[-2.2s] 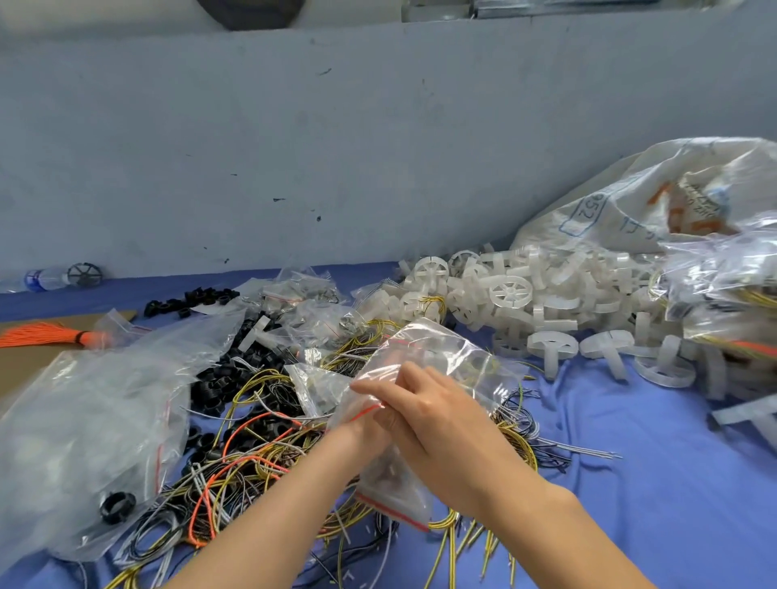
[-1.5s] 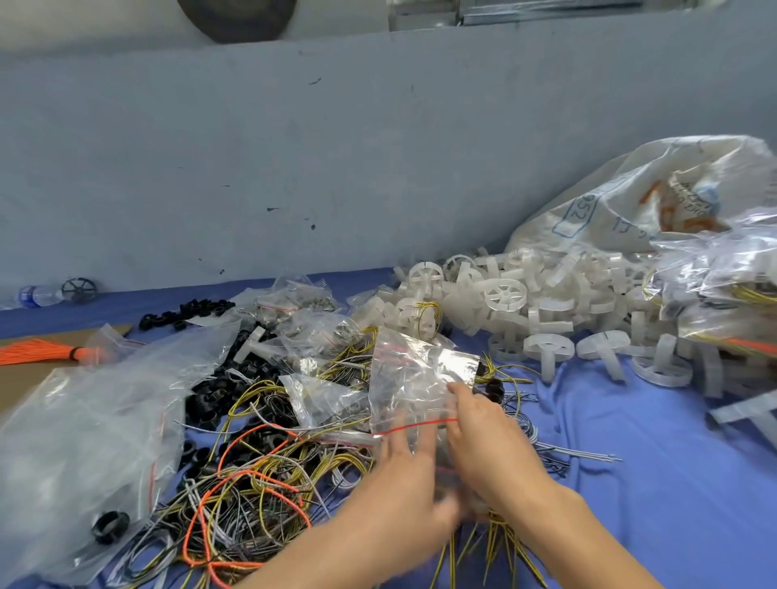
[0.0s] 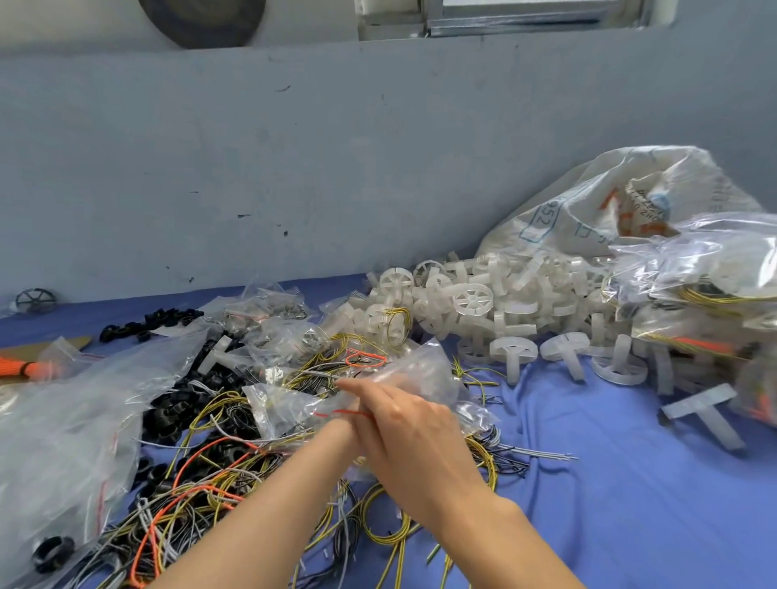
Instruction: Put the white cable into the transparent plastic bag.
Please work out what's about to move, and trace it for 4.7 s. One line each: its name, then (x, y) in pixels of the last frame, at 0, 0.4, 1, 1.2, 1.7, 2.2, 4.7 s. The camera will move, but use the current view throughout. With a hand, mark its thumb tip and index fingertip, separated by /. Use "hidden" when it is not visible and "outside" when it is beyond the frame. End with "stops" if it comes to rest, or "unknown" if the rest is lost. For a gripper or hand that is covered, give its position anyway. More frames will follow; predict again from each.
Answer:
transparent zip bag with red seal: (415, 379) (415, 335) (392, 347) (454, 396) (417, 411) (409, 418) (442, 431)
right hand: (349, 405)/(330, 368) (372, 357)/(370, 291) (405, 348)/(399, 301) (374, 379)/(364, 349) (373, 400)/(359, 380) (386, 398)/(371, 375) (331, 435)/(314, 392)

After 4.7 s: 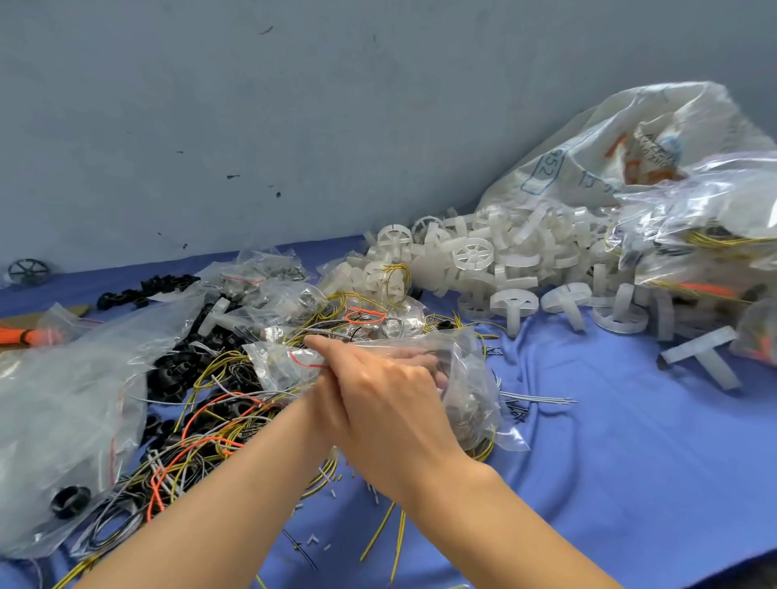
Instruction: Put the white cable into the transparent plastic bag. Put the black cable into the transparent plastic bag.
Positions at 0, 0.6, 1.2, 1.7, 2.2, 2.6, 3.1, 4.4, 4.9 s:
transparent zip bag with red seal: (443, 376) (449, 384) (403, 375) (389, 374) (381, 381) (351, 386) (367, 369) (321, 390) (321, 390)
coiled yellow cable: (303, 458) (303, 458) (303, 458) (303, 458) (303, 458) (303, 458) (317, 459) (258, 349) (280, 340)
right hand: (331, 383)/(312, 342) (330, 366)/(310, 330) (358, 354)/(337, 328) (359, 359)/(340, 337) (361, 357)/(342, 337) (377, 340)/(361, 319) (397, 329)/(381, 307) (281, 332)/(280, 325) (326, 317)/(310, 325)

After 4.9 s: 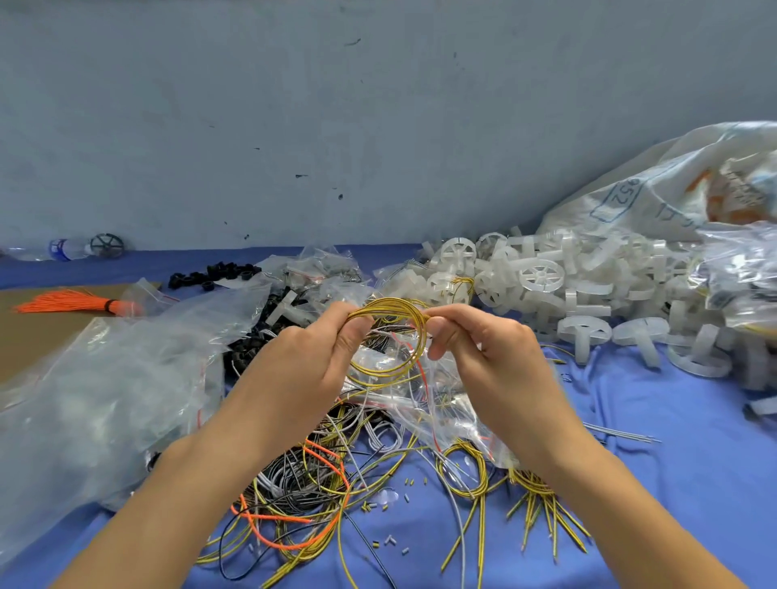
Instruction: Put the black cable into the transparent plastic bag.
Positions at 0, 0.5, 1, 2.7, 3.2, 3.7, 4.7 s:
transparent zip bag with red seal: (461, 401) (461, 401) (461, 401) (553, 422) (493, 407) (454, 400) (469, 401)
coiled yellow cable: (387, 340) (359, 306) (355, 384) hidden hidden hidden hidden
left hand: (364, 322)/(367, 328) (323, 288)/(352, 300) (364, 345)/(375, 362) unknown
right hand: (434, 322)/(417, 329) (420, 343)/(407, 349) (405, 356)/(413, 334) (410, 403)/(381, 395) (443, 359)/(424, 348) (470, 339)/(449, 330) (490, 336)/(469, 325)

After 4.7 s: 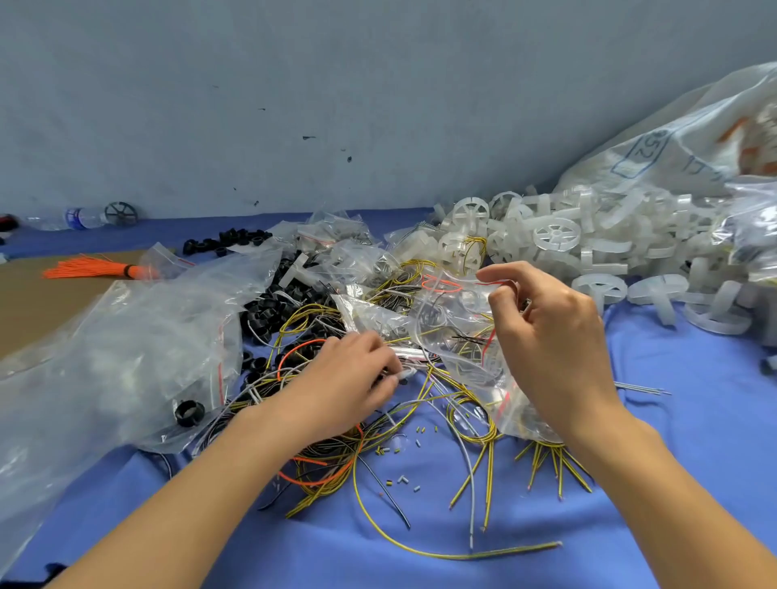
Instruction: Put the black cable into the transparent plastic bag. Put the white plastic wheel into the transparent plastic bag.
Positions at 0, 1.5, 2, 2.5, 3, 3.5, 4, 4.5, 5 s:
transparent zip bag with red seal: (480, 346) (490, 382) (490, 381) (446, 398) (456, 388) (434, 393) (414, 414) stops
right hand: (502, 286)/(481, 276) (370, 423)/(351, 388) (377, 357)/(360, 338) (401, 298)/(393, 310) (414, 306)/(410, 328) (437, 268)/(420, 276) (397, 295)/(385, 297) (371, 327)/(370, 339) (378, 335)/(373, 347)

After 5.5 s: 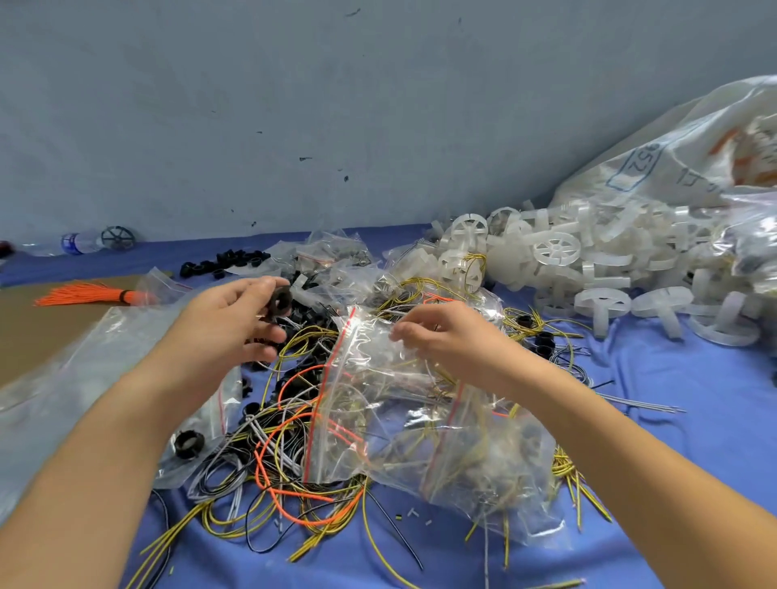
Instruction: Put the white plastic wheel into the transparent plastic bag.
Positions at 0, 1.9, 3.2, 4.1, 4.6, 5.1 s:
transparent zip bag with red seal: (419, 419) (416, 403) stops
small black plastic ring: (279, 301) (398, 447) hidden hidden hidden hidden
white plastic wheel: (601, 304) (601, 304) (600, 304) (369, 179) (275, 233) (320, 348)
left hand: (269, 279)/(290, 287) (368, 335)/(378, 359) (285, 281)/(307, 282) (329, 227)/(360, 223) (270, 244)/(285, 250) (301, 322)/(318, 348)
right hand: (394, 324)/(390, 341) (396, 297)/(383, 307) (580, 322)/(579, 319) (341, 233)/(372, 219) (369, 273)/(356, 266) (378, 304)/(382, 337)

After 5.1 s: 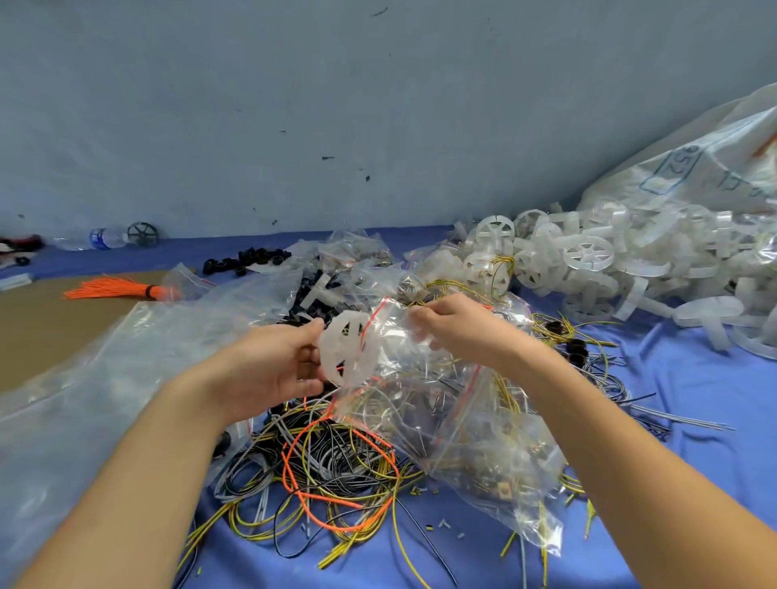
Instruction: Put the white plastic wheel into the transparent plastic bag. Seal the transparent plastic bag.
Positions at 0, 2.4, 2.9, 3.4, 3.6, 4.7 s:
transparent zip bag with red seal: (443, 407) (435, 387) (416, 395) (403, 400) (406, 402) (400, 396)
white plastic wheel: (347, 349) hidden hidden (463, 400) stops
white plastic wheel: hidden hidden hidden (539, 268) (539, 268) (518, 207)
right hand: (408, 306)/(410, 339) (360, 285)/(362, 301) (339, 290)/(333, 302) (524, 288)/(516, 281) (519, 304)/(516, 297) (542, 186)/(541, 159)

